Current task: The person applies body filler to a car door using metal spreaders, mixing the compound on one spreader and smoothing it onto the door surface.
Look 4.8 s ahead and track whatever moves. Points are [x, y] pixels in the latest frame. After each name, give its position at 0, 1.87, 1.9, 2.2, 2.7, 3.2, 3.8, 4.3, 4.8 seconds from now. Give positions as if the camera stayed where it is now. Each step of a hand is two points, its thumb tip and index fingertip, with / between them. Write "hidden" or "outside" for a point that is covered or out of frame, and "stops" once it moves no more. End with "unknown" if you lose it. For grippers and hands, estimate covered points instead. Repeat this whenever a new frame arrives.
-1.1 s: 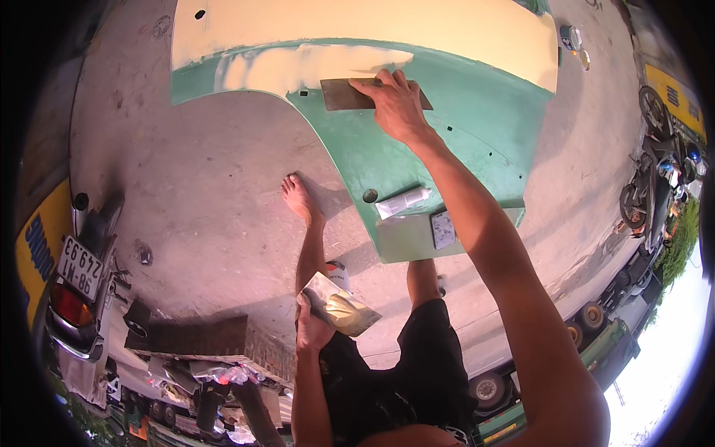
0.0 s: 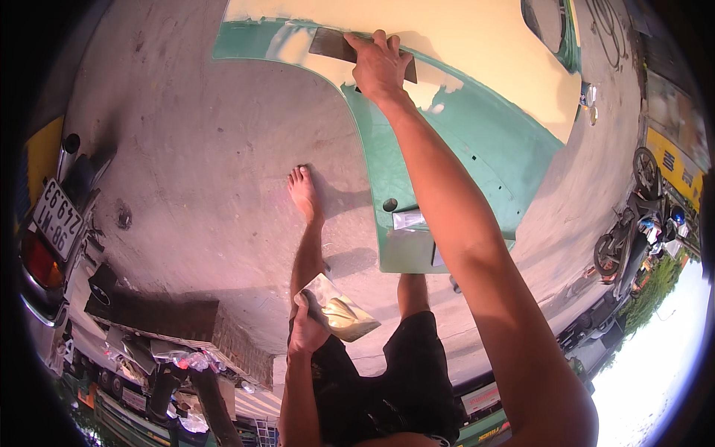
dark metal spreader: [362, 54] [317, 45] [318, 44] [308, 95] [364, 56] [389, 105] [394, 103] [443, 84] [430, 148]
right hand: [364, 62]/[347, 39] [322, 50]/[305, 26] [322, 50]/[305, 26] [314, 100]/[293, 76] [371, 66]/[353, 37] [392, 115]/[374, 90] [401, 113]/[379, 90] [443, 95]/[431, 67] [441, 156]/[419, 128]

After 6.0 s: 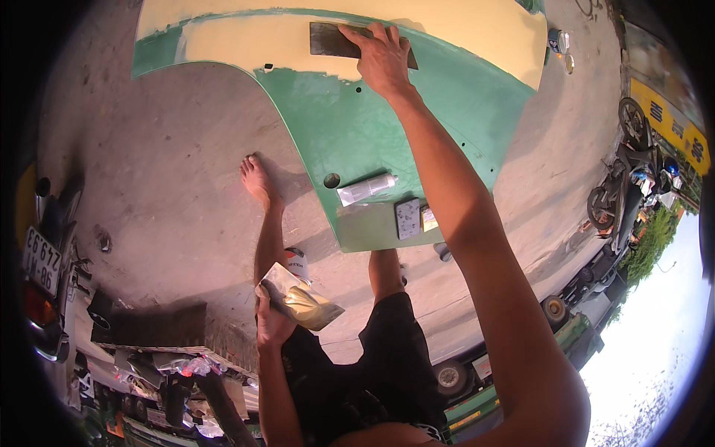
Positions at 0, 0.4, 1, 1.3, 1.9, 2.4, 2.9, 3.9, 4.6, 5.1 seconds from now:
dark metal spreader: [362, 45] [350, 92] [557, 166] [526, 231] [547, 187] [422, 70] [401, 59] [401, 73] [440, 68] [424, 135]
metal spreader with mound of yellow filler: [301, 298] [299, 289] [426, 191] [483, 163] [549, 193] [338, 263] [346, 272] [350, 267] [345, 267] [342, 264]
left hand: [258, 288]/[285, 273] [254, 282]/[281, 263] [396, 153]/[395, 137] [494, 132]/[474, 116] [537, 213]/[553, 186] [300, 258]/[320, 244] [311, 266]/[325, 253] [318, 258]/[337, 248] [310, 256]/[333, 246] [310, 253]/[336, 247]
right hand: [370, 49]/[345, 30] [360, 98]/[332, 74] [564, 183]/[540, 160] [543, 247]/[518, 228] [557, 180]/[544, 167] [430, 83]/[415, 53] [405, 68]/[391, 41] [411, 84]/[390, 54] [447, 74]/[430, 51] [431, 139]/[410, 118]

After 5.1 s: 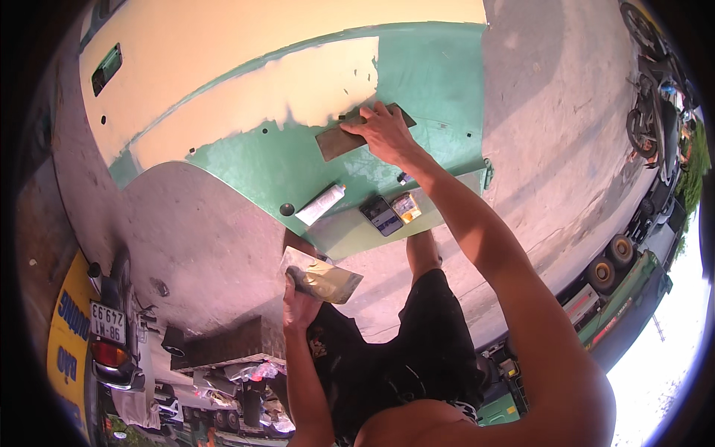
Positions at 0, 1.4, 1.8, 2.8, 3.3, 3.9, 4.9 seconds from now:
dark metal spreader: [364, 131] [332, 62] [349, 134] [307, 149] [266, 80] [318, 95] [372, 69]
right hand: [375, 131]/[342, 121] [344, 64]/[311, 49] [361, 135]/[330, 121] [314, 151]/[286, 139] [273, 81]/[244, 71] [331, 99]/[299, 84] [388, 75]/[354, 57]

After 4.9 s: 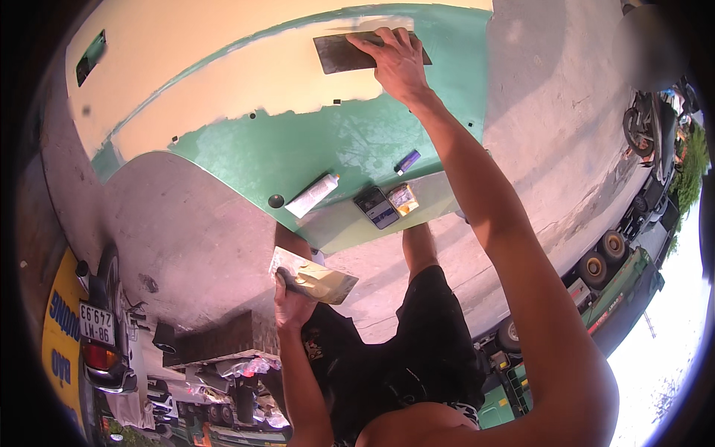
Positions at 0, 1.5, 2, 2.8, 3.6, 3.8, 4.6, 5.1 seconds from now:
dark metal spreader: [371, 51] [396, 90] [378, 39] [379, 77] [357, 122] [383, 99] [323, 50] [321, 105]
metal spreader with mound of yellow filler: [313, 277] [316, 275] [316, 275] [318, 270] [315, 257] [315, 206] [191, 227] [215, 233]
left hand: [273, 275]/[300, 258] [279, 270]/[308, 257] [276, 269]/[303, 255] [277, 267]/[309, 253] [277, 259]/[305, 242] [269, 206]/[292, 179] [150, 214]/[168, 200] [165, 224]/[187, 208]
right hand: [388, 59]/[352, 39] [407, 97]/[378, 79] [379, 37]/[356, 13] [394, 81]/[358, 64] [366, 125]/[338, 111] [376, 127]/[372, 107] [328, 51]/[297, 39] [332, 112]/[300, 93]

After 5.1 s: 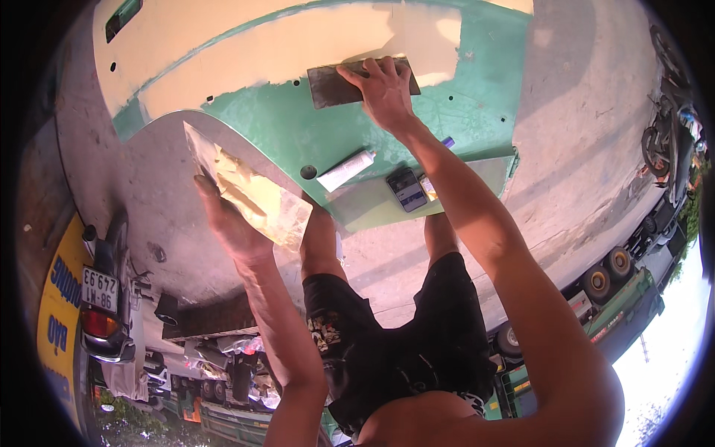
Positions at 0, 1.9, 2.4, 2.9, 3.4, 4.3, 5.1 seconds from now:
dark metal spreader: [362, 82] [445, 25] [462, 106] [420, 23] [431, 106] [499, 110] [466, 29]
metal spreader with mound of yellow filler: [248, 192] [328, 171] [347, 157] [334, 164] [348, 153] [470, 103] [401, 170]
left hand: [195, 179]/[221, 164] [273, 145]/[301, 123] [295, 130]/[318, 104] [274, 144]/[309, 119] [289, 133]/[315, 104] [449, 121]/[464, 97] [355, 149]/[365, 124]
right hand: [372, 90]/[342, 68] [451, 26]/[433, 8] [465, 110]/[442, 96] [428, 22]/[405, 2] [436, 111]/[413, 92] [511, 102]/[495, 96] [469, 40]/[455, 15]

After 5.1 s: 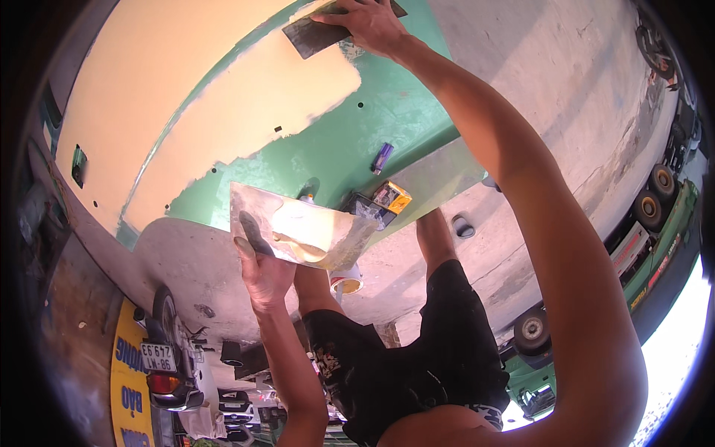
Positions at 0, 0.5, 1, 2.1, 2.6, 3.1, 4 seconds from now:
dark metal spreader: [341, 22] [388, 96] [366, 27] [398, 79] [342, 22] [373, 81] [398, 35]
metal spreader with mound of yellow filler: [299, 229] [315, 284] [330, 307] [333, 300] stops
left hand: [234, 242]/[257, 198] [259, 290]/[281, 261] [287, 312]/[313, 294] [290, 302]/[319, 285] [287, 305]/[320, 287] [288, 305]/[317, 286] [291, 299]/[322, 286]
right hand: [351, 32]/[319, 17] [394, 93]/[361, 93] [379, 36]/[346, 20] [412, 83]/[378, 69] [359, 24]/[313, 17] [386, 81]/[348, 77] [413, 35]/[375, 25]

